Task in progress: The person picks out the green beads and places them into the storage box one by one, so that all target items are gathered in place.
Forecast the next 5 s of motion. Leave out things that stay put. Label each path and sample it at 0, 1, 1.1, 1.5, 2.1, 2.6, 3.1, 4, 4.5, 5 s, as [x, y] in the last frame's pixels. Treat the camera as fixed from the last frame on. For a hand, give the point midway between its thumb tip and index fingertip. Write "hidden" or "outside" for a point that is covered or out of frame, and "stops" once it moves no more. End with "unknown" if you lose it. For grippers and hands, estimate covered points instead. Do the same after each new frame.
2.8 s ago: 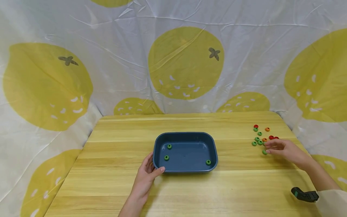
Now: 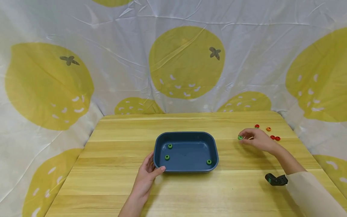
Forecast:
green bead: [240, 137] [211, 127] [208, 126] [197, 126] [180, 131] [171, 136] [185, 142] stops
right hand: [236, 140] [207, 129] [205, 129] [193, 129] [176, 134] [168, 136] [172, 134] [196, 131] [212, 130] [227, 130]

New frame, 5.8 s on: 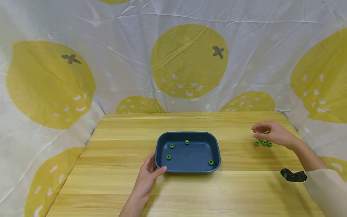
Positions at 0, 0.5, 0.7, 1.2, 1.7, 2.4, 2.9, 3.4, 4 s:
green bead: [269, 144] [269, 144] [269, 144] [269, 144] [270, 144] [269, 142] [259, 137] [248, 135] [234, 132]
right hand: [250, 133] [260, 136] [264, 139] [267, 143] [267, 146] [266, 143] [257, 139] [245, 137] [231, 134]

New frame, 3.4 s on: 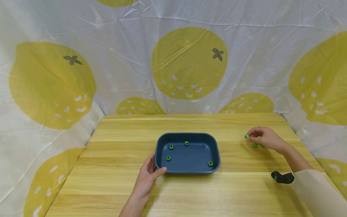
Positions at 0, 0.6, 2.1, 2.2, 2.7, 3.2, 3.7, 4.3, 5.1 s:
green bead: [247, 136] [233, 133] [189, 131] [187, 131] [177, 135] [176, 147] stops
right hand: [245, 139] [230, 135] [186, 133] [184, 134] [174, 138] [177, 137] [187, 133] [203, 131] [226, 129]

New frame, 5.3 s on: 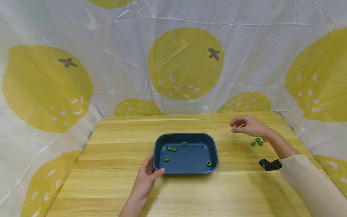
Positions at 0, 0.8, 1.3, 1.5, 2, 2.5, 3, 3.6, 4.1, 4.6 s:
green bead: [261, 143] [261, 143] [261, 143] [261, 143] [261, 143] [261, 143] [262, 143] [255, 137] [245, 136] [229, 134]
right hand: [228, 129] [246, 135] [256, 139] [258, 141] [260, 144] [257, 145] [258, 144] [251, 140] [241, 138] [226, 136]

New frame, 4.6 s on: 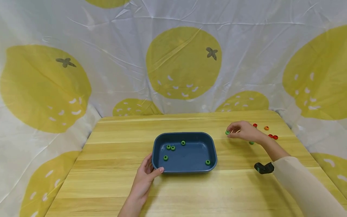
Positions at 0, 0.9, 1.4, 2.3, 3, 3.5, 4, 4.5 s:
green bead: [228, 133] [204, 129] [190, 130] [179, 145] stops
right hand: [224, 135] [201, 131] [187, 133] [173, 136] [184, 133] [194, 131] [208, 129] [220, 129]

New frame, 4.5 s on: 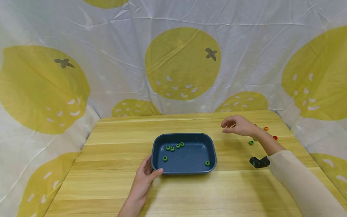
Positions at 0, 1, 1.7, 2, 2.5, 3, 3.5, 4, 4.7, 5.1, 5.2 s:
green bead: [251, 142] [251, 142] [251, 142] [251, 142] [251, 142] [251, 140] [242, 137] [232, 136] [215, 133] [203, 132] [201, 132]
right hand: [219, 130] [244, 137] [250, 141] [249, 142] [248, 144] [247, 141] [239, 139] [230, 138] [212, 135] [200, 134] [198, 135]

